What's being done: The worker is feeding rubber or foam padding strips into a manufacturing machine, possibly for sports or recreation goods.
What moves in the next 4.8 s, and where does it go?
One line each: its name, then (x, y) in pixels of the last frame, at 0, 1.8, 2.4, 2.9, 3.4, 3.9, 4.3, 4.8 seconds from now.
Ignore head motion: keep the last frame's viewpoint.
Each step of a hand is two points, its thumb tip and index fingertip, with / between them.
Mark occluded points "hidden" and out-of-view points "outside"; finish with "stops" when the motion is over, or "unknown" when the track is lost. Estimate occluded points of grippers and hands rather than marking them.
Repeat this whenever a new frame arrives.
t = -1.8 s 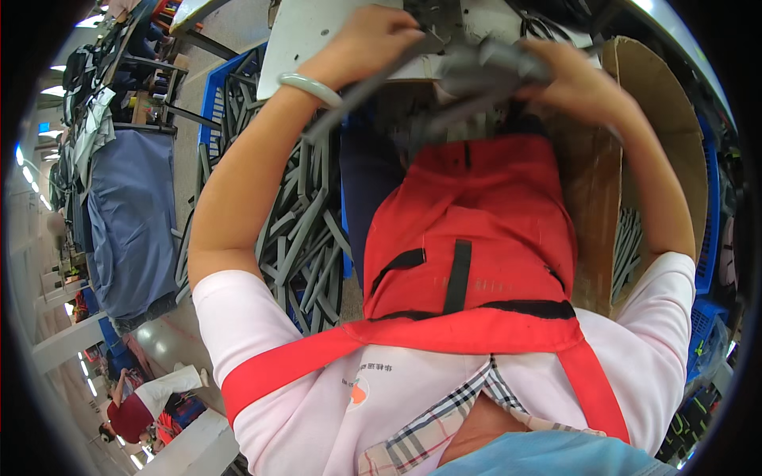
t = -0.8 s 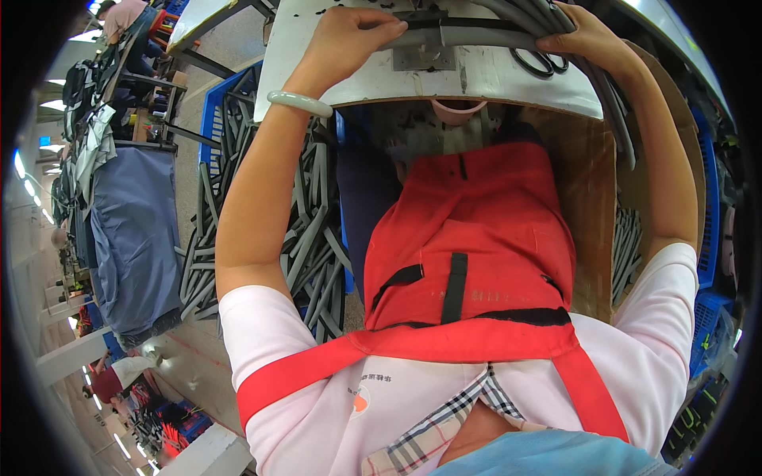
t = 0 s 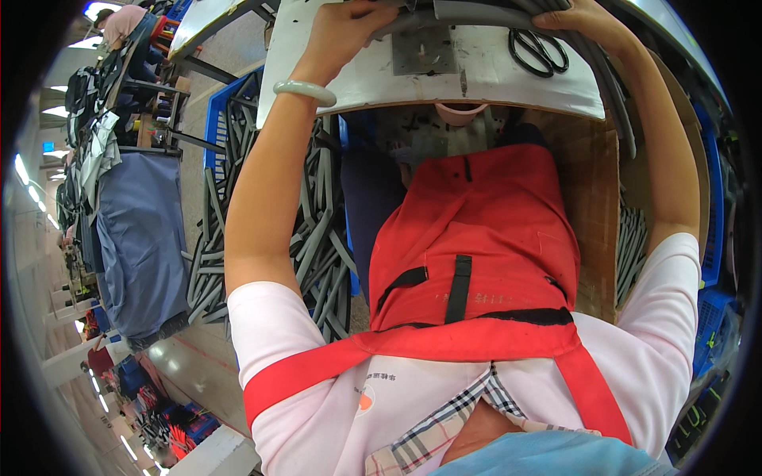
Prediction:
grey and black padding strip: hidden (480, 228) (500, 194) (500, 185) stops
left hand: (392, 11)/(393, 19) (538, 240)/(539, 230) (428, 208)/(429, 210) (435, 207)/(437, 207) (439, 217)/(440, 217) (441, 221)/(441, 222) stops
right hand: (540, 27)/(529, 11) (444, 230)/(436, 213) (495, 223)/(494, 235) (612, 207)/(615, 205) (599, 223)/(607, 221) (597, 219)/(601, 218) (597, 223)/(600, 217) (604, 219)/(600, 219)

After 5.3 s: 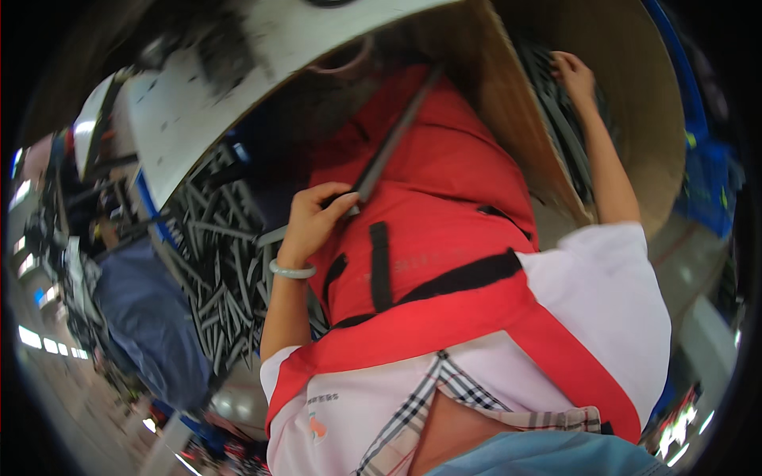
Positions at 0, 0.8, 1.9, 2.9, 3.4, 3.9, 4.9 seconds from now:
grey and black padding strip: (395, 134) (277, 6) (287, 88) hidden hidden hidden hidden
bundle of grey padding strips: hidden hidden hidden outside outside (289, 104) outside
left hand: (356, 193)/(360, 192) (199, 88)/(200, 78) (187, 69)/(194, 69) (195, 66)/(201, 62) (187, 52)/(196, 44) (228, 35)/(236, 35) (193, 63)/(197, 58)
right hand: (562, 62)/(557, 59) (275, 30)/(253, 9) (264, 108)/(238, 105) (269, 12)/outside (256, 1)/outside (262, 174)/(245, 174) outside

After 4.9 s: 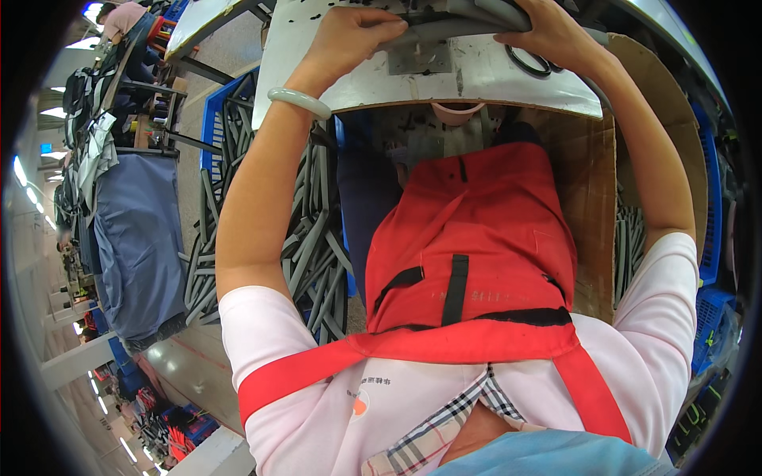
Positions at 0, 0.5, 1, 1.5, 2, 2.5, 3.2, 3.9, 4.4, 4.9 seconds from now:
bundle of grey padding strips: (518, 18) (517, 9) (471, 128) (490, 104) (509, 115) (486, 138) (515, 39) (514, 21) (474, 140) (520, 67)
left hand: (400, 28)/(395, 26) (390, 9)/(393, 16) (482, 48)/(481, 56) (402, 148)/(408, 127) (405, 178)/(404, 169) (418, 134)/(421, 175) (408, 45)/(404, 43) (390, 10)/(394, 18) (455, 50)/(445, 55) (401, 112)/(402, 116)
right hand: (502, 38)/outside (497, 17)/outside (399, 146)/(394, 137) (489, 123)/(479, 89) (505, 140)/(500, 96) (474, 170)/(477, 130) (501, 62)/(509, 19) (490, 31)/(496, 6) (418, 155)/(403, 141) (529, 89)/(523, 38)

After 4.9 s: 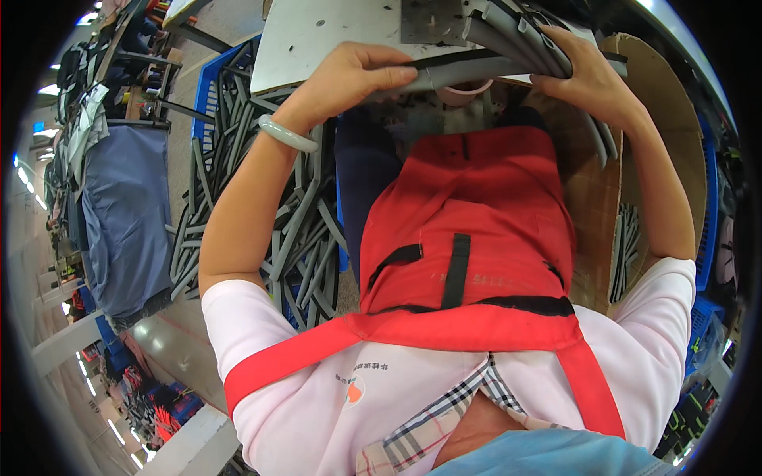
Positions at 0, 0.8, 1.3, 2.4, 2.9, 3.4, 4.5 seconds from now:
bundle of grey padding strips: (538, 50) (563, 6) (571, 13) (576, 22) (482, 115) (640, 164) hidden
grey and black padding strip: hidden hidden hidden hidden (382, 87) (359, 140) (450, 108)
left hand: (414, 79)/(413, 84) outside outside outside (407, 17)/(400, 14) (387, 64)/(395, 70) (463, 105)/(461, 103)
right hand: (545, 72)/(544, 23) (547, 18)/outside (544, 9)/outside (553, 13)/outside (475, 119)/(462, 95) (684, 113)/(687, 100) (572, 66)/(575, 55)

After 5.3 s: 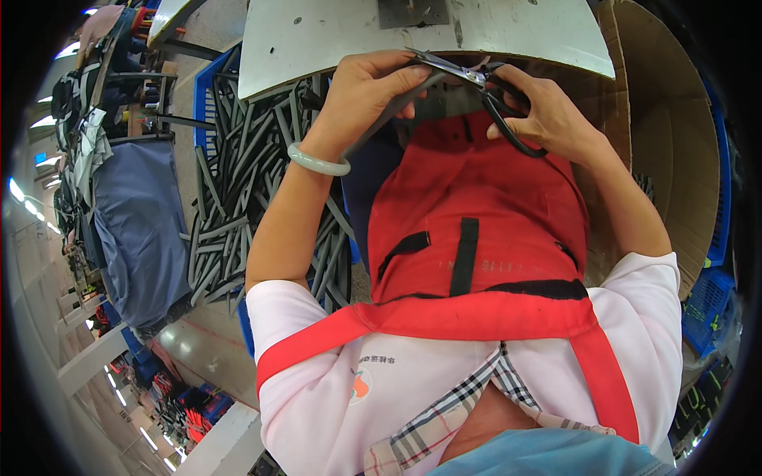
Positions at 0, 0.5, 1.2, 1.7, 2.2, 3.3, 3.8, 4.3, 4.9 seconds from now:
black-handled scissors: (486, 86) (533, 8) (542, 4) stops
grey and black padding strip: (391, 109) (386, 127) (474, 107) (484, 5) outside hidden hidden hidden hidden
bundle of grey padding strips: hidden hidden hidden hidden hidden (498, 20) outside outside (462, 57)
left hand: (425, 73)/(431, 66) (424, 66)/(425, 64) (397, 134)/(400, 145) (394, 21)/(391, 16) outside (395, 43)/(400, 50) outside outside (408, 28)/(410, 40)
right hand: (487, 137)/(495, 85) (534, 18)/(539, 1) (478, 110)/(461, 90) (482, 16)/outside outside (479, 39)/outside outside outside (441, 67)/(429, 52)

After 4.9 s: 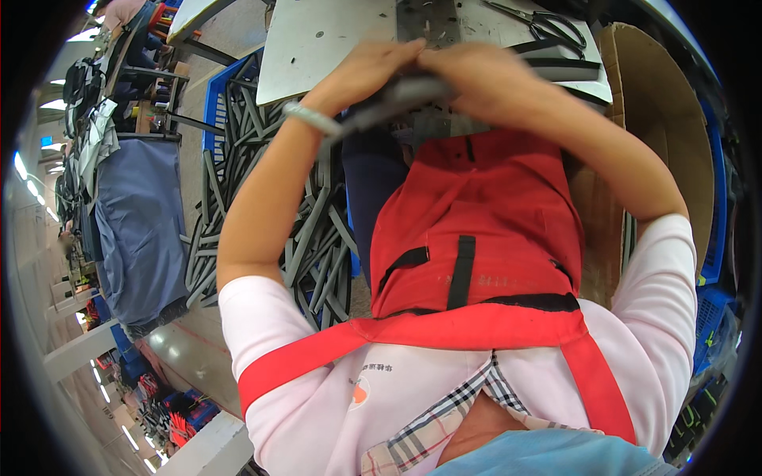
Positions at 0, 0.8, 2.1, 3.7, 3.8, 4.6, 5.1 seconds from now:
bundle of grey padding strips: (470, 81) outside (555, 35) (506, 107) (497, 112) (558, 9) outside
left hand: (424, 51)/(424, 62) outside (418, 63)/(418, 68) (467, 54)/(464, 54) (460, 53)/(459, 53) (406, 11)/(401, 8) outside
right hand: (451, 89)/(441, 75) (525, 22)/outside (556, 66)/(554, 7) (441, 127)/(433, 113) (451, 125)/(441, 111) (551, 34)/(552, 11) (544, 17)/outside

